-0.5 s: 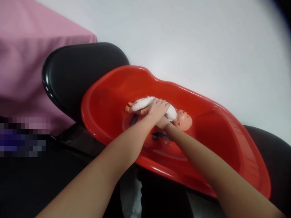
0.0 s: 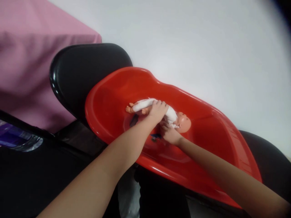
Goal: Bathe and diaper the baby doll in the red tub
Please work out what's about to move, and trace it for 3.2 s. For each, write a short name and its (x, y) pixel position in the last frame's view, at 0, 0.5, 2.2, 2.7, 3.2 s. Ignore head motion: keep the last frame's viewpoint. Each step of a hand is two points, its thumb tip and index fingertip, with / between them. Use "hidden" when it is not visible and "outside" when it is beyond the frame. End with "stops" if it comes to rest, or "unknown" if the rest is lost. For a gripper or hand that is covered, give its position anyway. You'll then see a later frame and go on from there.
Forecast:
right hand: (162, 133)/(158, 132) (154, 127)/(151, 122) (159, 128)/(156, 127) unknown

